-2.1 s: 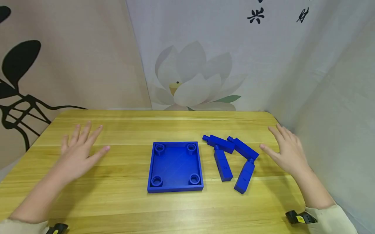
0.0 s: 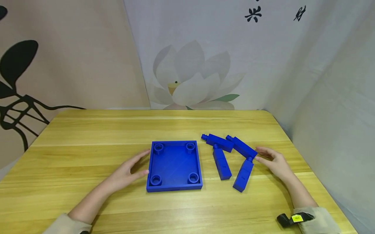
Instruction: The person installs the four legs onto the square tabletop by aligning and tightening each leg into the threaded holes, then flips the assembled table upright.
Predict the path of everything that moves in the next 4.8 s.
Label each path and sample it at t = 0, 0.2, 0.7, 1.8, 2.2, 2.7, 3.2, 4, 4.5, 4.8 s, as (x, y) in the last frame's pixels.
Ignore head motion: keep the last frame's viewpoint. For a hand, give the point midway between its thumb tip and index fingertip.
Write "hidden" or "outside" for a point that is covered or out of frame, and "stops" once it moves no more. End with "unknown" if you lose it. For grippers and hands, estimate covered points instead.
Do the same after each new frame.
blue table leg with threaded tip: (243, 148) (243, 148) (243, 147) (252, 145) (259, 141) (258, 139) (250, 137) (232, 134) (224, 134) (216, 133)
right hand: (252, 152) (251, 153) (251, 155) (261, 146) (269, 143) (270, 140) (261, 134) (239, 126) (225, 126) (217, 126)

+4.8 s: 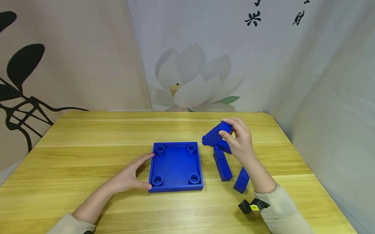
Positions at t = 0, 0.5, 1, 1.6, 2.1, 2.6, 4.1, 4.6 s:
blue table leg with threaded tip: (217, 133) (202, 132) (185, 129) (167, 129) (164, 131) (161, 134) (160, 137) (160, 137)
right hand: (217, 126) (201, 123) (183, 118) (163, 118) (157, 122) (155, 124) (157, 125) (155, 127)

